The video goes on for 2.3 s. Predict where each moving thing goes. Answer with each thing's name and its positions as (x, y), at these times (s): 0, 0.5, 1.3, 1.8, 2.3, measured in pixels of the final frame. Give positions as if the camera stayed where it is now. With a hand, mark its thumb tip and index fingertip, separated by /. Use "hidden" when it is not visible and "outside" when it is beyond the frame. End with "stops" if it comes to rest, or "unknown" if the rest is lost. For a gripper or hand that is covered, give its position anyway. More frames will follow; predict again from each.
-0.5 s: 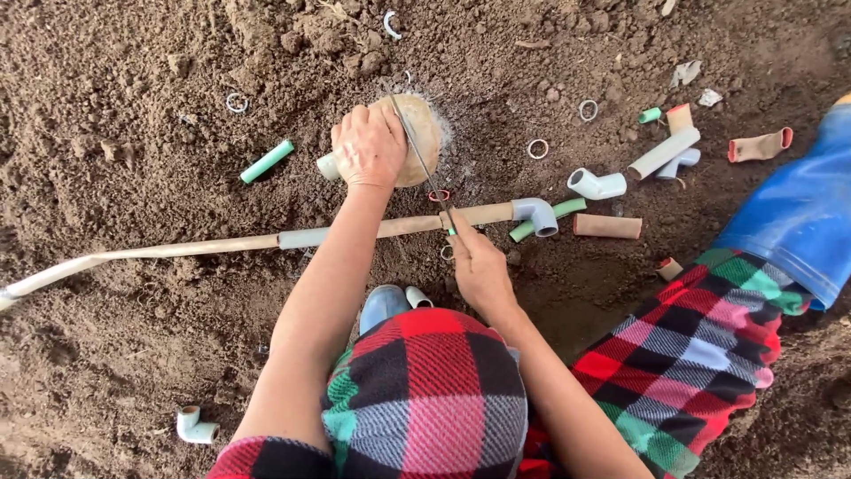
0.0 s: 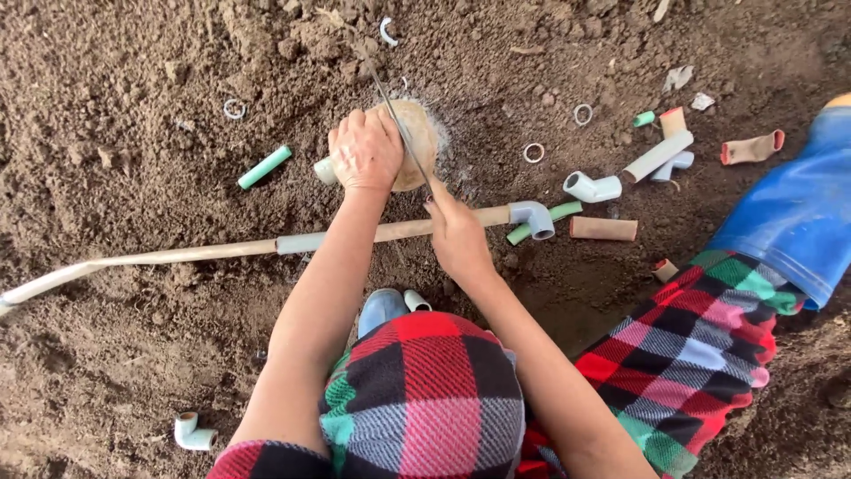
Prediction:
small metal hand saw: (402, 130) (387, 106) (408, 148) (403, 128) (421, 159)
right hand: (439, 205)/(436, 170) (424, 178)/(422, 147) (447, 222)/(443, 196) (441, 205)/(440, 174) (453, 238)/(452, 209)

